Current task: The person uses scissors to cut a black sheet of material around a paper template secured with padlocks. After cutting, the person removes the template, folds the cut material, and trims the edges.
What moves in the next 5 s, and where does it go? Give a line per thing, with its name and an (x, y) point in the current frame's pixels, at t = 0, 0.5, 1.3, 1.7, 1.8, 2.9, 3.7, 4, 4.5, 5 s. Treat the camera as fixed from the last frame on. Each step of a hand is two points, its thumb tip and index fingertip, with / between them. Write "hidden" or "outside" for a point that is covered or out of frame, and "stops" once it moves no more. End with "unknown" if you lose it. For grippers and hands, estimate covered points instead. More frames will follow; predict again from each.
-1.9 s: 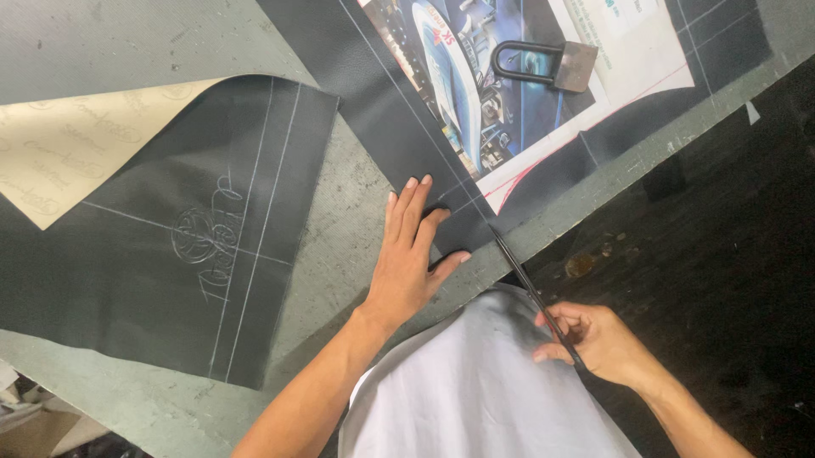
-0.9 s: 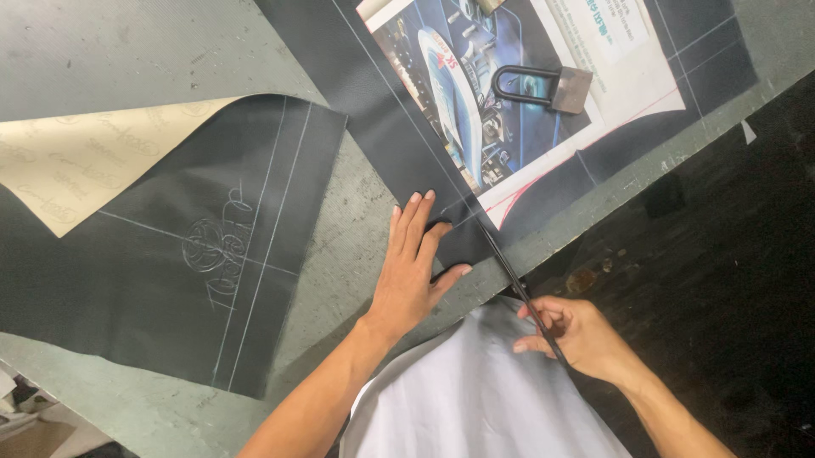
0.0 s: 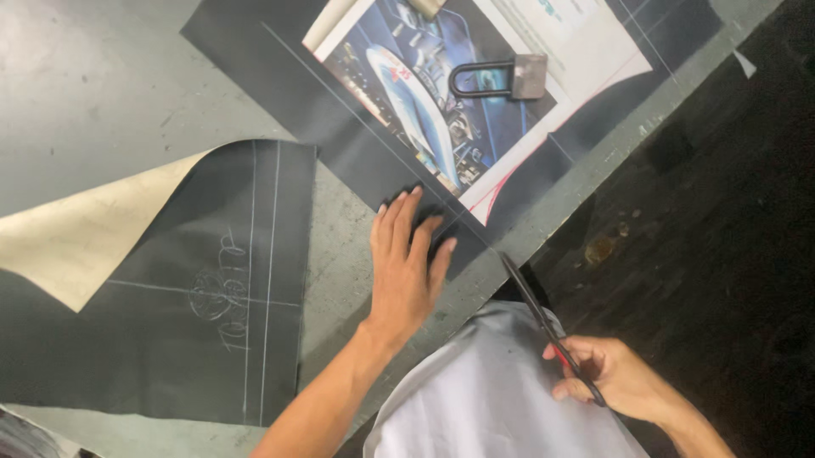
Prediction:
scissors with black and red handles: (548, 327) (478, 327) (457, 325) stops
left hand: (452, 242)/(438, 218) (474, 212)/(483, 178) (463, 230)/(479, 190) stops
right hand: (549, 392)/(548, 356) (457, 385)/(458, 355) (421, 368)/(436, 341) (423, 366)/(438, 340) (422, 366)/(438, 340) (421, 365)/(437, 343) (426, 364)/(438, 340) (424, 364)/(437, 340) stops

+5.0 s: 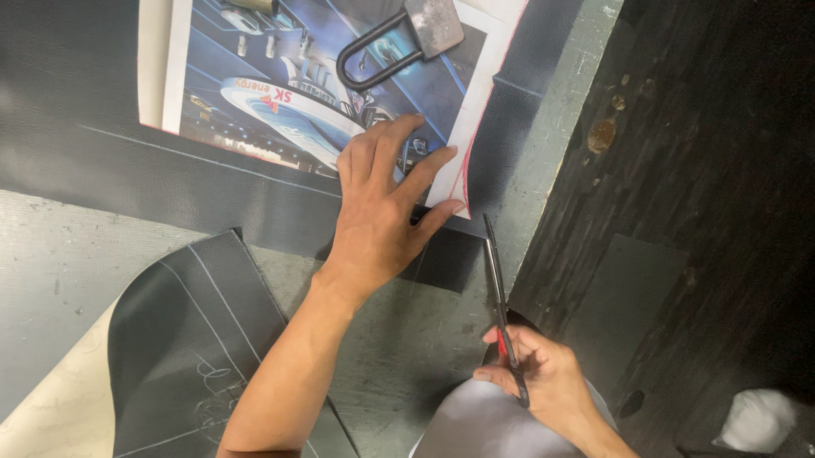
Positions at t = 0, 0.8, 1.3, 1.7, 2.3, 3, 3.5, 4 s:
scissors with black and red handles: (500, 313) (499, 311) (496, 304) (495, 299) (495, 295) (484, 286) (477, 281) (477, 274)
right hand: (480, 378)/(484, 345) (477, 376)/(483, 341) (473, 371)/(479, 339) (471, 368)/(478, 334) (469, 363)/(477, 334) (458, 354)/(465, 327) (449, 345)/(460, 322) (448, 337)/(456, 317)

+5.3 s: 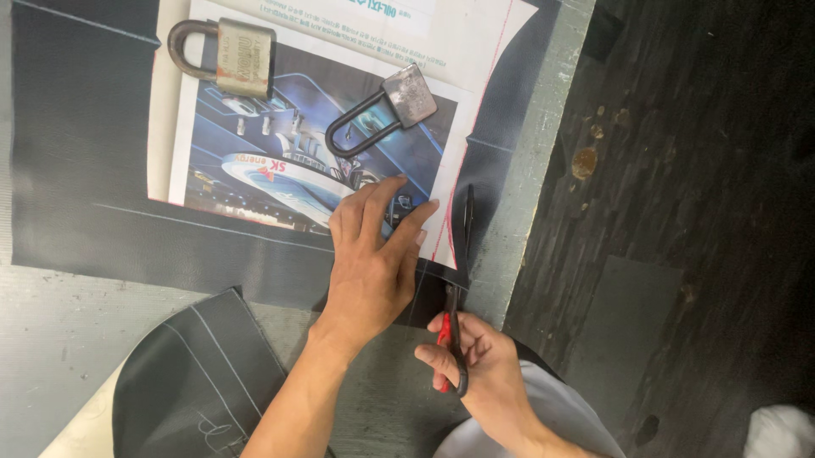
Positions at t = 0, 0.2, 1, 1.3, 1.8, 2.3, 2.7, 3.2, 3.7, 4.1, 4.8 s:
scissors with black and red handles: (456, 291) (455, 289) (454, 279) (456, 276) (455, 277) (458, 274) (460, 266) (458, 251) (463, 237) (466, 221) (466, 208)
left hand: (416, 240)/(431, 205) (417, 241)/(431, 206) (423, 239)/(434, 204) (421, 251)/(423, 205) (463, 129)/(493, 70) (458, 126)/(498, 61) (458, 126)/(499, 63) (453, 128)/(495, 65) (454, 130)/(496, 67) (456, 130)/(500, 64) (453, 128)/(500, 55)
right hand: (423, 353)/(430, 334) (420, 348)/(428, 329) (416, 333)/(423, 323) (416, 334)/(425, 321) (409, 330)/(422, 317) (412, 326)/(424, 313) (414, 317)/(424, 304) (418, 303)/(423, 293) (423, 286)/(427, 283) (428, 272)/(430, 272) (428, 260)/(429, 259)

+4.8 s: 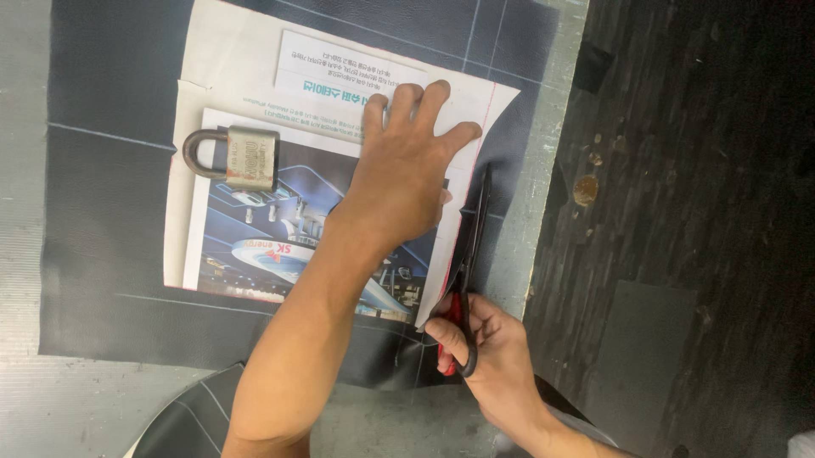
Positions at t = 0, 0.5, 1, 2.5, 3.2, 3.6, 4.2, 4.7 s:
scissors with black and red handles: (465, 270) (460, 261) (458, 256) (455, 227) (456, 216) (460, 210) (465, 202) (467, 200)
left hand: (443, 198)/(477, 132) (440, 201)/(478, 131) (430, 182)/(489, 117) (430, 176)/(482, 110) (423, 188)/(481, 106) (429, 188)/(482, 110) (426, 210)/(486, 108) (429, 217)/(485, 109)
right hand: (430, 325)/(434, 322) (424, 312)/(427, 307) (422, 301)/(422, 301) (417, 262)/(412, 273) (419, 248)/(414, 261) (423, 240)/(418, 257) (430, 231)/(423, 248) (436, 228)/(426, 244)

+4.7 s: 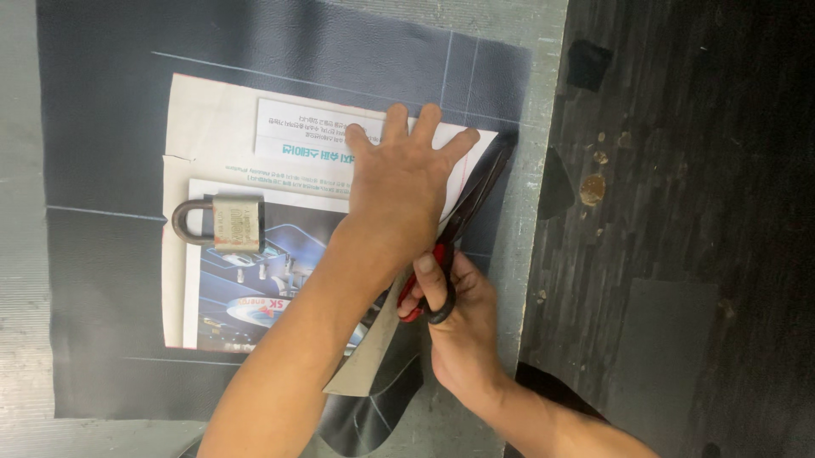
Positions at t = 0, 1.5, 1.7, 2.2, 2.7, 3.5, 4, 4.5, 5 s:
scissors with black and red handles: (456, 228) (461, 226) (461, 224) (476, 236) (636, 246) (621, 115) (598, 119) (595, 122) (573, 116)
left hand: (421, 242)/(472, 130) (422, 242)/(470, 137) (421, 240)/(469, 136) (426, 215)/(478, 139) (470, 184)/(462, 112) (479, 153)/(452, 140) (497, 147)/(456, 136) (496, 149)/(456, 138) (497, 150)/(460, 144)
right hand: (424, 258)/(417, 272) (429, 259)/(421, 269) (430, 257)/(421, 265) (441, 275)/(436, 286) (608, 289)/(604, 283) (690, 147)/(661, 130) (669, 169)/(643, 149) (665, 172)/(647, 152) (638, 169)/(621, 147)

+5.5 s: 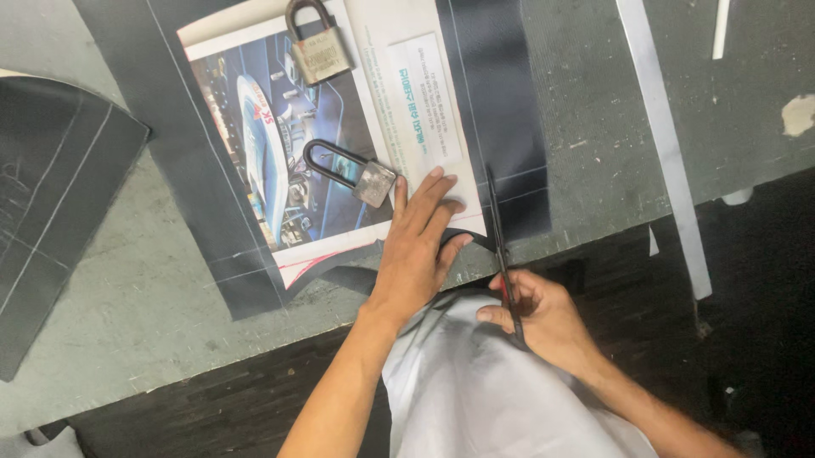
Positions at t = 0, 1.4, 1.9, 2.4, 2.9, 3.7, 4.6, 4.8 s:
scissors with black and red handles: (502, 254) (495, 211) (492, 196) (488, 176) (484, 148) (472, 95) (472, 54) (474, 43)
left hand: (468, 240)/(462, 211) (468, 240)/(470, 204) (445, 252)/(488, 210) (446, 260)/(473, 226) (449, 264)/(487, 221) (456, 254)/(498, 207) (468, 252)/(508, 207) (469, 255)/(509, 205)
right hand: (481, 317)/(493, 298) (472, 270)/(484, 258) (473, 258)/(487, 248) (468, 233)/(483, 224) (462, 208)/(479, 200) (450, 152)/(461, 145) (452, 116)/(463, 108) (454, 107)/(465, 105)

